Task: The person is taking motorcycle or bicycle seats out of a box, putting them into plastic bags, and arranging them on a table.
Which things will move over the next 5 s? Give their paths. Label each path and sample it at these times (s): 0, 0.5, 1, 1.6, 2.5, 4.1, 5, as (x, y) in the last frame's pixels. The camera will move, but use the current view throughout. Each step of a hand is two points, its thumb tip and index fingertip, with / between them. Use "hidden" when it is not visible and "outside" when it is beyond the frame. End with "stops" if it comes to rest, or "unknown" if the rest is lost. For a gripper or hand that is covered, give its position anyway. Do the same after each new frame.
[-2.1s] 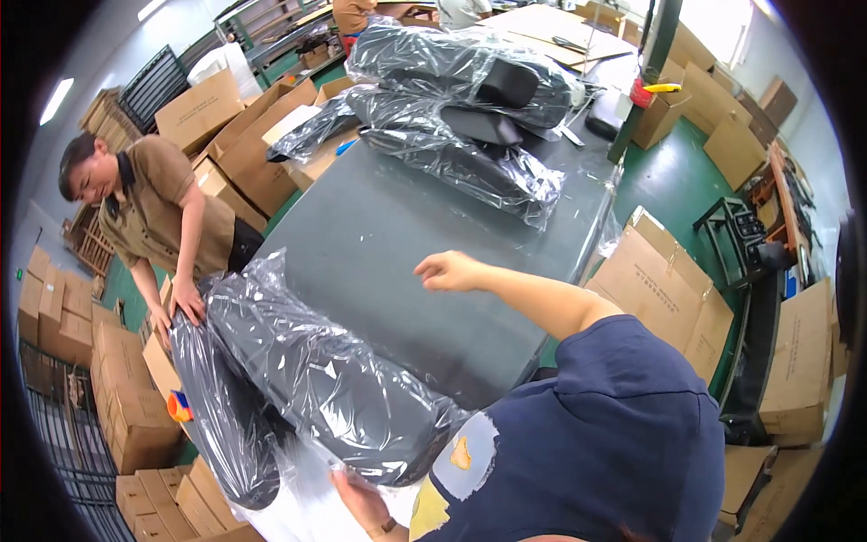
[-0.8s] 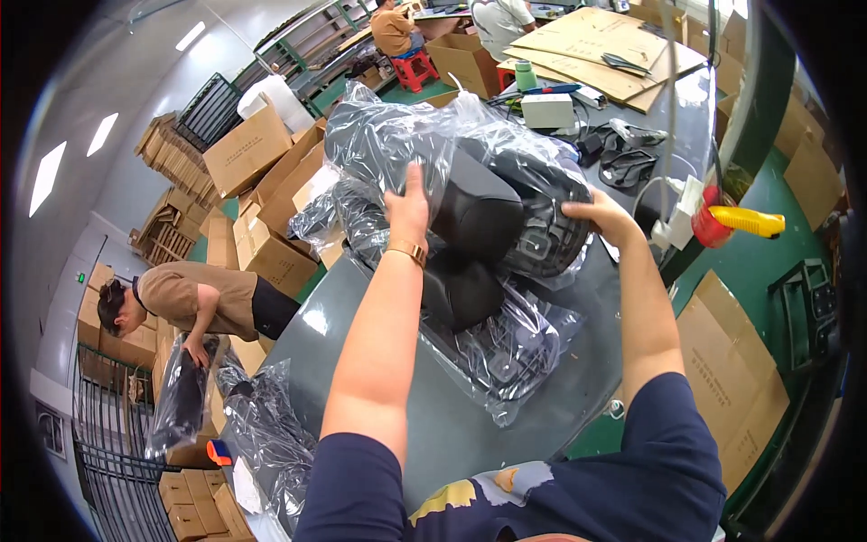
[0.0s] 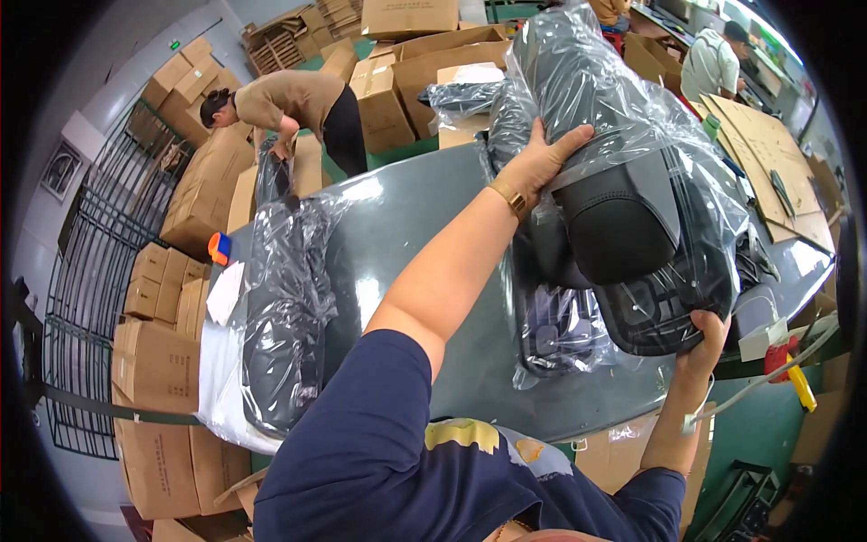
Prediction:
black seat bundle in clear plastic: (623, 183) (413, 274) (356, 289) (312, 312) stops
black seat bundle in clear plastic: (549, 291) (549, 291) (549, 291) (538, 223) (435, 257) (217, 403) (217, 403)
black seat bundle in clear plastic: hidden (641, 172) (641, 172) (641, 172) (641, 172) (515, 227) (449, 218)
left hand: (587, 129)/(545, 123) (355, 249)/(342, 237) (324, 299)/(319, 258) (518, 285)/(509, 267) (472, 291)/(460, 255) (467, 309)/(475, 311) (320, 441)/(320, 434)
right hand: (702, 316)/(705, 271) (471, 382)/(487, 339) (447, 370)/(451, 352) (563, 211)/(568, 196) (533, 253)/(534, 239) (560, 271)/(557, 258) (534, 274)/(531, 260)

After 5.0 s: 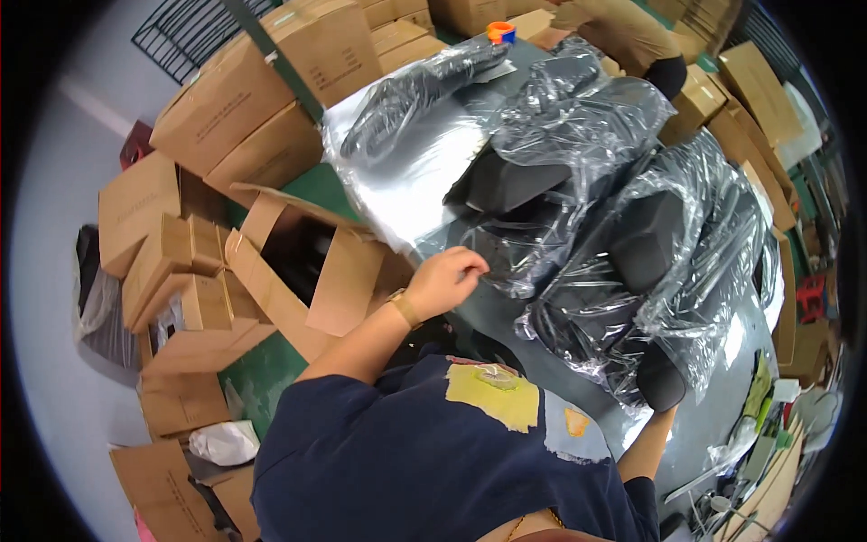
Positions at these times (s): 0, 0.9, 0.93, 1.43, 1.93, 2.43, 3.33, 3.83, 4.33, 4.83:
black seat bundle in clear plastic: (704, 285) (711, 314) stops
black seat in clear plastic bag: (417, 98) (446, 107) (452, 108) (478, 105) (510, 78) (507, 78) (488, 98) (463, 120) stops
large open cardboard box: (312, 271) (312, 271) (312, 271) (312, 271) (312, 271) (312, 271) (312, 271) (308, 243) (315, 257) (316, 248)
left hand: (478, 272)/(485, 267) (412, 150)/(421, 158) (417, 148)/(425, 155) (447, 144)/(449, 127) (461, 134)/(469, 103) (463, 133)/(459, 108) (494, 174)/(478, 134) (344, 288)/(345, 284) (308, 357)/(310, 357) (328, 327)/(343, 337)
right hand: (675, 374)/(682, 365) (508, 262)/(514, 245) (506, 264)/(513, 247) (512, 278)/(515, 263) (464, 197)/(456, 183) (499, 108)/(477, 88) (469, 127)/(458, 116) (396, 182)/(387, 159) (413, 195)/(408, 164) (425, 184)/(438, 151)

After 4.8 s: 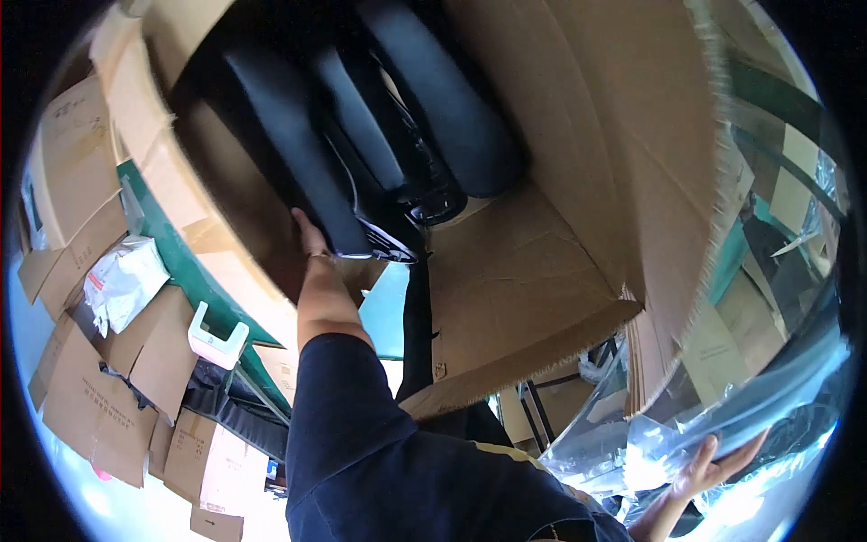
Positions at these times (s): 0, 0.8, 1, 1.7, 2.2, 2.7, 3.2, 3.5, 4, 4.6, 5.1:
long black seat with ribbed base: (298, 149) (277, 196) (313, 427) (470, 479) outside outside outside outside outside outside outside
clear plastic bag: hidden hidden hidden hidden hidden hidden hidden (691, 521) (729, 426) (723, 466) outside
left hand: (295, 206)/(317, 210) (344, 153)/(332, 144) (319, 251)/(328, 241) (481, 499)/(475, 489) outside outside outside (627, 525)/(638, 505) (699, 404)/(705, 381) (685, 431)/(682, 421) (637, 524)/(635, 523)
right hand: (721, 438)/(764, 429) (708, 400)/(760, 395) (716, 401)/(759, 399) (506, 426)/(534, 369) outside (557, 541)/(584, 528) (564, 526)/(593, 508) (577, 539)/(599, 514) (551, 537)/(552, 518) stops

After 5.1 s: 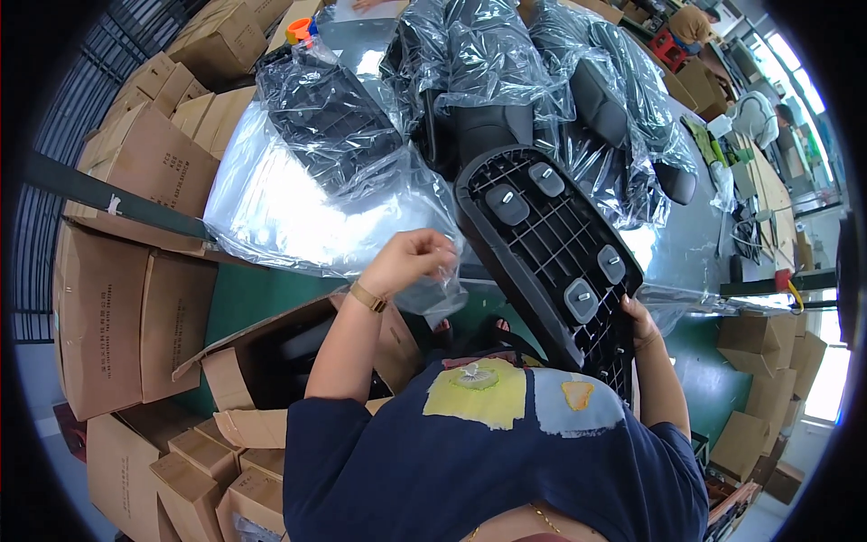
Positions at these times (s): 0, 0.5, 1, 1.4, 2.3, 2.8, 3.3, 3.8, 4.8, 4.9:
long black seat with ribbed base: (555, 264) (573, 251) (578, 313) (589, 294) (526, 336) (542, 343) (539, 349) (593, 411) (671, 371) (679, 365)
clear plastic bag: (379, 224) (468, 268) (475, 244) (455, 250) (394, 276) (376, 294) (411, 394) (498, 468) (735, 414) (746, 402)
left hand: (440, 248)/(440, 251) (518, 274)/(524, 275) (540, 302)/(546, 298) (502, 290)/(511, 284) (424, 266)/(427, 261) (445, 284)/(431, 255) (464, 391)/(455, 363) (536, 457)/(527, 435) (703, 417)/(719, 400) (710, 414)/(724, 399)
right hand: (623, 296)/(603, 289) (643, 273)/(611, 270) (632, 303)/(600, 299) (641, 290)/(611, 287) (599, 330)/(571, 319) (584, 328)/(565, 301) (580, 341)/(565, 312) (661, 422)/(629, 383) (679, 419)/(693, 379) (682, 411)/(696, 375)

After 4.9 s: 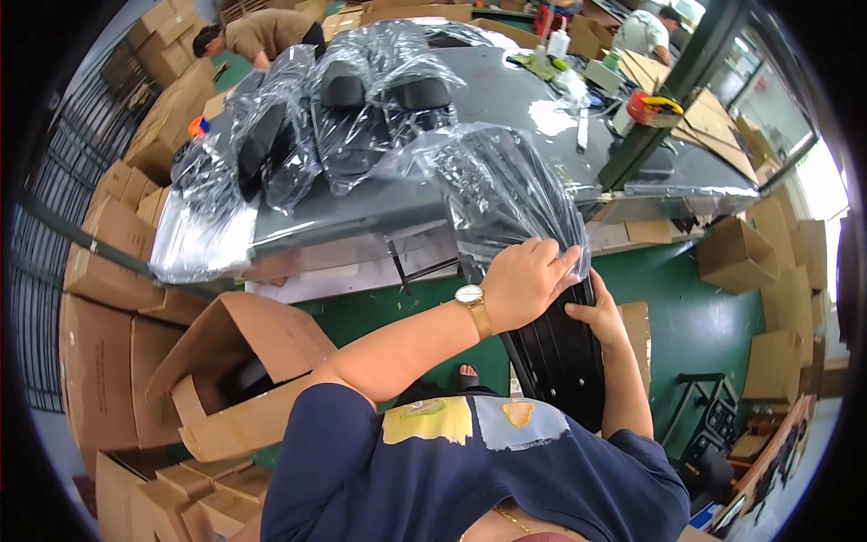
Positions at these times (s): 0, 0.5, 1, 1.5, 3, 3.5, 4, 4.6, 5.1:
long black seat with ribbed base: (528, 257) (533, 279) (536, 259) (539, 208) hidden hidden hidden (468, 89) (468, 89)
long black seat with ribbed base: hidden hidden hidden hidden (291, 399) (290, 401) (233, 354) (246, 322) (246, 298)
clear plastic bag: (499, 190) (514, 206) (514, 217) (530, 190) hidden hidden hidden (435, 51) (435, 51)
left hand: (568, 281)/(576, 249) (509, 264)/(520, 246) (588, 310)/(601, 292) (559, 287)/(580, 262) (312, 376)/(322, 397) (300, 395)/(303, 405) (225, 391)/(228, 387) (216, 386)/(220, 379) (181, 329)/(213, 306)
right hand: (566, 310)/(576, 265) (529, 392)/(528, 368) (550, 372)/(546, 359) (551, 298)/(554, 286) (292, 225)/(296, 228) (288, 227)/(294, 231) (268, 273)/(263, 262) (297, 305)/(268, 276) (319, 287)/(280, 272)

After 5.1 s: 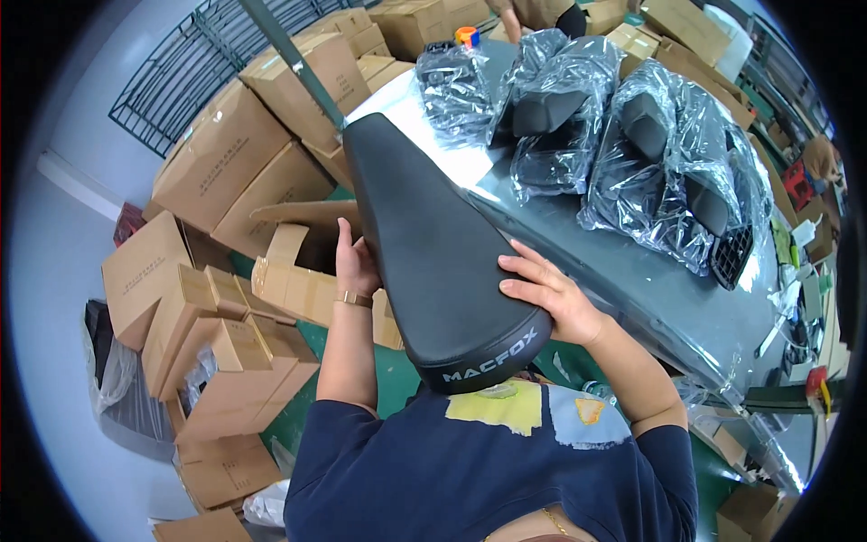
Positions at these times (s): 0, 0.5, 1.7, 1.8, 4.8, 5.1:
long black seat with ribbed base: (440, 257) (388, 160) (538, 295) (541, 295) hidden (569, 292)
left hand: (344, 218)/(392, 223) (333, 191)/(362, 196) (530, 352)/(526, 341) (534, 352)/(529, 342) (440, 206)/(430, 201) (461, 187)/(454, 190)
right hand: (520, 318)/(506, 286) (555, 296)/(552, 256) (576, 309)/(553, 318) (575, 315)/(554, 318) unknown

